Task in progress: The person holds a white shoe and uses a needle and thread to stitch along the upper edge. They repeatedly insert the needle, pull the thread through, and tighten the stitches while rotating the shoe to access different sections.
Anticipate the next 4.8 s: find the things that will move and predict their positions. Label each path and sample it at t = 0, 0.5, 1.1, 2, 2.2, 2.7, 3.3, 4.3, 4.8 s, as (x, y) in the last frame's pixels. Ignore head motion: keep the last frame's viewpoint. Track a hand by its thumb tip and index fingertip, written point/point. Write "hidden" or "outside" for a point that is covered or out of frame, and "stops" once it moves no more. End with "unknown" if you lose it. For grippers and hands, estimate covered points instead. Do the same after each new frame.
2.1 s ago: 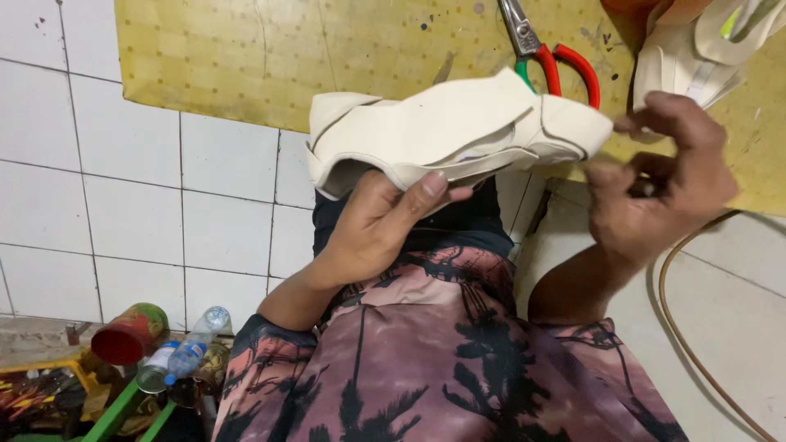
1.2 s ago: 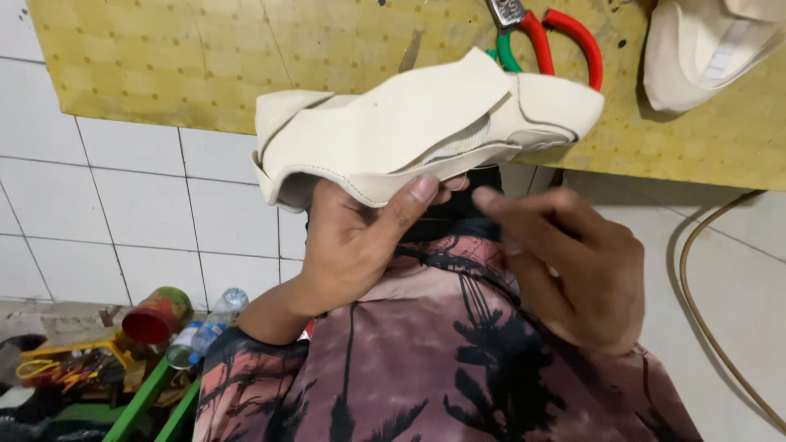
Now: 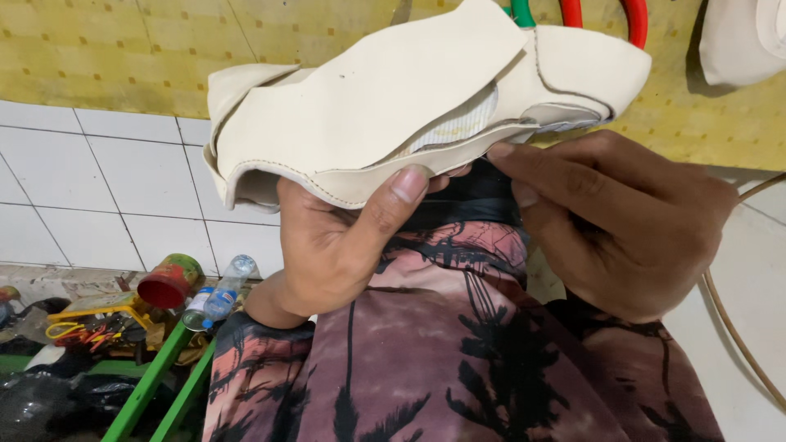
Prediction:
white leather shoe with wide strap: (418, 104) (419, 104) (420, 109) (411, 112) (406, 124) (411, 115) (413, 119) (411, 116) (407, 111)
left hand: (419, 178)/(443, 181) (415, 180)/(416, 142) (422, 182)/(439, 173) (429, 241)/(445, 170) (429, 237)/(440, 194) (435, 250)/(446, 174) (439, 248)/(452, 198) (430, 232)/(435, 167) (429, 200)/(430, 157)
right hand: (529, 161)/(506, 159) (525, 168)/(507, 161) (523, 175)/(501, 168) (561, 187)/(493, 154) (561, 188)/(490, 155) (561, 186)/(493, 151) (540, 180)/(488, 162) (518, 158)/(484, 145) (550, 167)/(526, 221)

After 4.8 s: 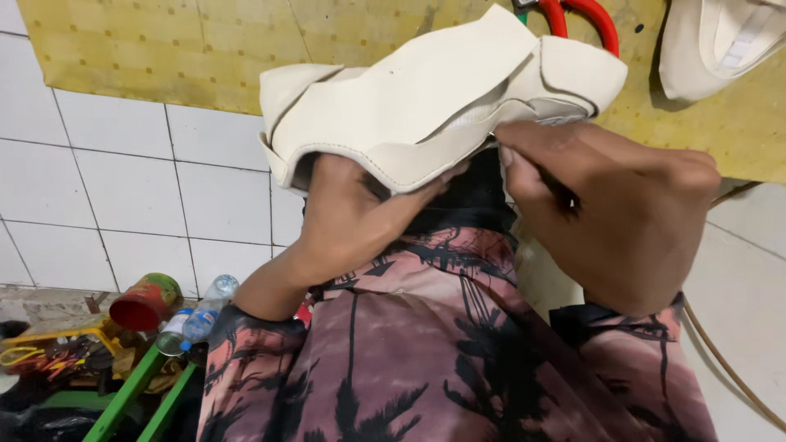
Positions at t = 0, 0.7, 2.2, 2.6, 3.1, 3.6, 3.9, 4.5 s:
white leather shoe with wide strap: (436, 101) (444, 113) (442, 108) (459, 103) (461, 89) (460, 100) (487, 95) (488, 98)
stitching needle with dark handle: (531, 163) (538, 176) hidden hidden hidden hidden hidden (588, 190)
thin white thread: hidden hidden hidden hidden (526, 135) (567, 177) (567, 153) (563, 125)
left hand: (451, 178)/(454, 141) (416, 218)/(431, 197) (458, 164)/(460, 160) (489, 173)/(499, 158) (488, 158)/(485, 145) (486, 164)/(466, 101) (488, 178)/(491, 143) (508, 167)/(515, 128)
right hand: (554, 149)/(535, 196) (532, 156)/(510, 150) (532, 146)/(523, 163) (540, 144)/(537, 143) (555, 144)/(541, 141) (600, 211)/(594, 232) (634, 184)/(611, 182) (563, 139)/(574, 134)

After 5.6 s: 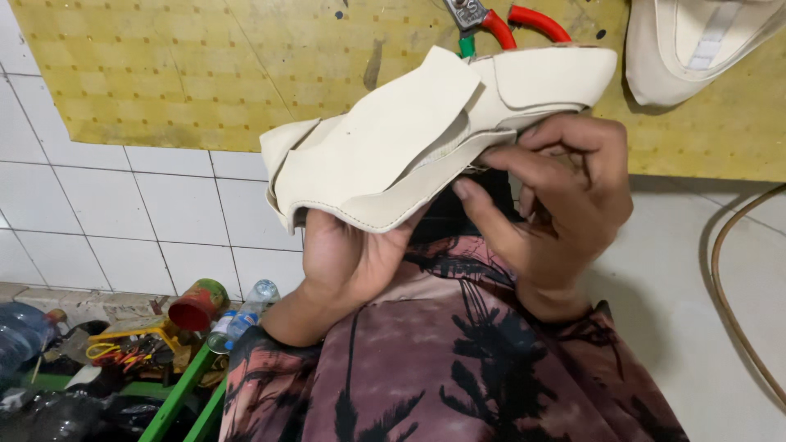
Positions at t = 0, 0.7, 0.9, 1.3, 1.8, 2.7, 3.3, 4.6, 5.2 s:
white leather shoe with wide strap: (427, 133) (433, 123) (434, 126) (434, 137) (428, 146) (429, 154) (429, 155) (431, 159) (439, 150)
stitching needle with dark handle: (526, 203) (550, 181) (550, 183) hidden hidden hidden hidden hidden hidden
thin white thread: (474, 168) (489, 150) (490, 150) (492, 156) (491, 159) (490, 168) hidden hidden hidden
left hand: (332, 173)/(376, 128) (454, 195)/(445, 140) (450, 192)/(442, 138) (424, 213)/(424, 175) (405, 225)/(396, 188) (410, 223)/(390, 174) (410, 225)/(385, 174) (417, 226)/(397, 174) (430, 213)/(415, 164)
right hand: (466, 176)/(495, 164) (516, 140)/(523, 147) (516, 141)/(522, 146) (516, 145)/(521, 154) (514, 150)/(521, 154) (571, 209)/(532, 184) (515, 197)/(507, 179) (540, 188)/(495, 181) (537, 176)/(495, 185)

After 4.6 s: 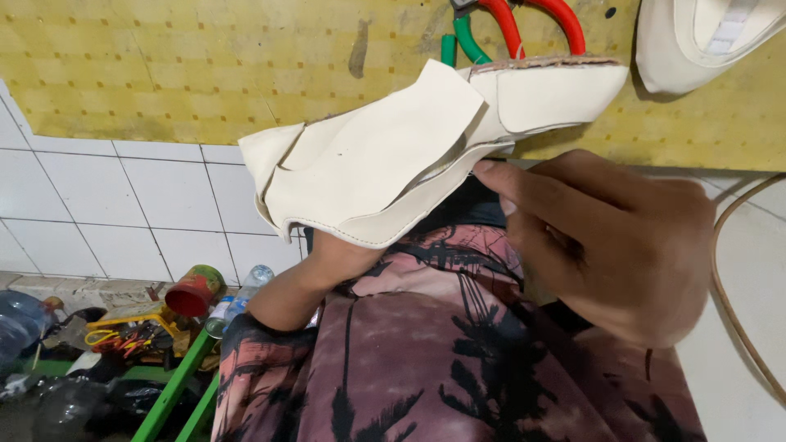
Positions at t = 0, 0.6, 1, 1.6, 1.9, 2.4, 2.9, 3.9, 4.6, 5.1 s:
white leather shoe with wide strap: (422, 149) (432, 138) (434, 137) (428, 139) (413, 137) (422, 127) (418, 124) (419, 127) (417, 131) (414, 132)
thin white thread: hidden hidden hidden hidden hidden hidden hidden (481, 214) (516, 164) (485, 166)
left hand: (408, 218)/(387, 165) (423, 205)/(406, 154) (433, 199)/(418, 140) (435, 202)/(423, 141) (393, 212)/(395, 171) (427, 186)/(418, 141) (446, 196)/(418, 148) (392, 191)/(389, 157) (320, 162)/(358, 119) (401, 206)/(363, 145)
right hand: (537, 186)/(488, 180) (533, 175)/(488, 183) (517, 169)/(497, 205) (508, 176)/(488, 184) (516, 177)/(493, 190) (507, 161)/(539, 211) (493, 162)/(492, 178) (494, 278)/(486, 190) (531, 224)/(555, 183) (488, 179)/(514, 168)

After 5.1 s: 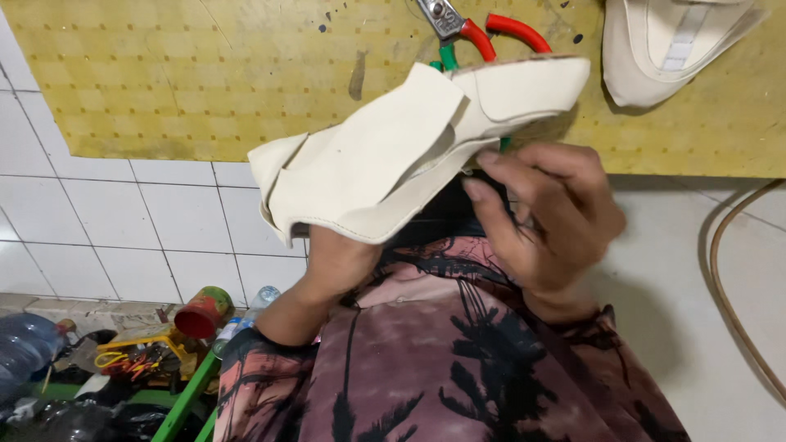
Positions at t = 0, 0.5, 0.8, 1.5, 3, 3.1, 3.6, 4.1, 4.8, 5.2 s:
white leather shoe with wide strap: (409, 145) (410, 149) (413, 152) (407, 157) (403, 109) stops
stitching needle with dark handle: (521, 209) (519, 197) (519, 197) (528, 203) (479, 162) (486, 167) (484, 172) (482, 167) stops
thin white thread: (469, 169) (467, 161) (467, 165) (465, 171) (438, 150) stops
left hand: (398, 213)/(363, 158) (425, 216)/(410, 160) (407, 224)/(385, 170) (396, 227)/(384, 187) (391, 174)/(396, 133) (393, 177)/(397, 135) (395, 180)/(397, 135) (391, 177)/(401, 139) (395, 180)/(407, 140) (395, 180)/(407, 140)
right hand: (473, 181)/(495, 170) (480, 158)/(487, 160) (487, 155)/(482, 170) (487, 166)/(477, 172) (478, 166)/(466, 146) (480, 159)/(476, 148) (480, 158)/(461, 147) stops

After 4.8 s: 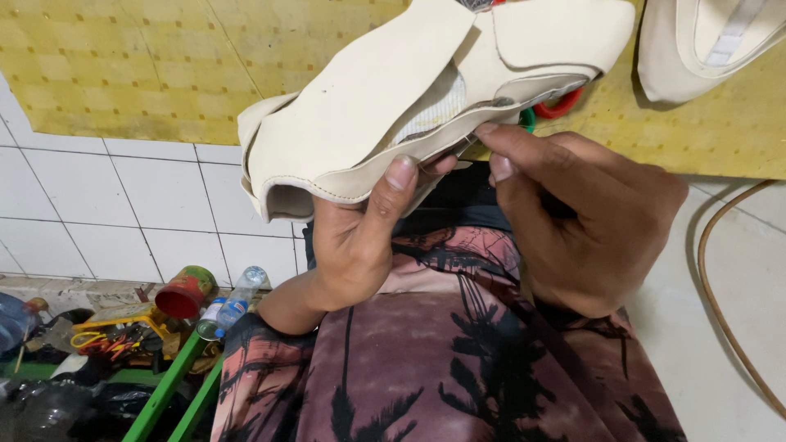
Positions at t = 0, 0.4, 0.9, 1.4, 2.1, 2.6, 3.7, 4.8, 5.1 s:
thin white thread: (465, 149) (464, 148) (459, 152) (459, 153) (450, 159) (448, 164) hidden hidden hidden
left hand: (409, 177)/(422, 131) (409, 177)/(422, 132) (409, 179)/(409, 122) (436, 198)/(447, 150) (444, 211)/(447, 149) (443, 215)/(441, 146) (450, 210)/(449, 158) (421, 192)/(436, 171) (399, 172)/(380, 117)
right hand: (512, 154)/(491, 139) (509, 155)/(489, 143) (506, 159)/(482, 151) (509, 153)/(482, 137) (515, 153)/(484, 131) (516, 149)/(480, 136) (509, 143)/(481, 153) (498, 132)/(477, 129) (500, 143)/(484, 135)

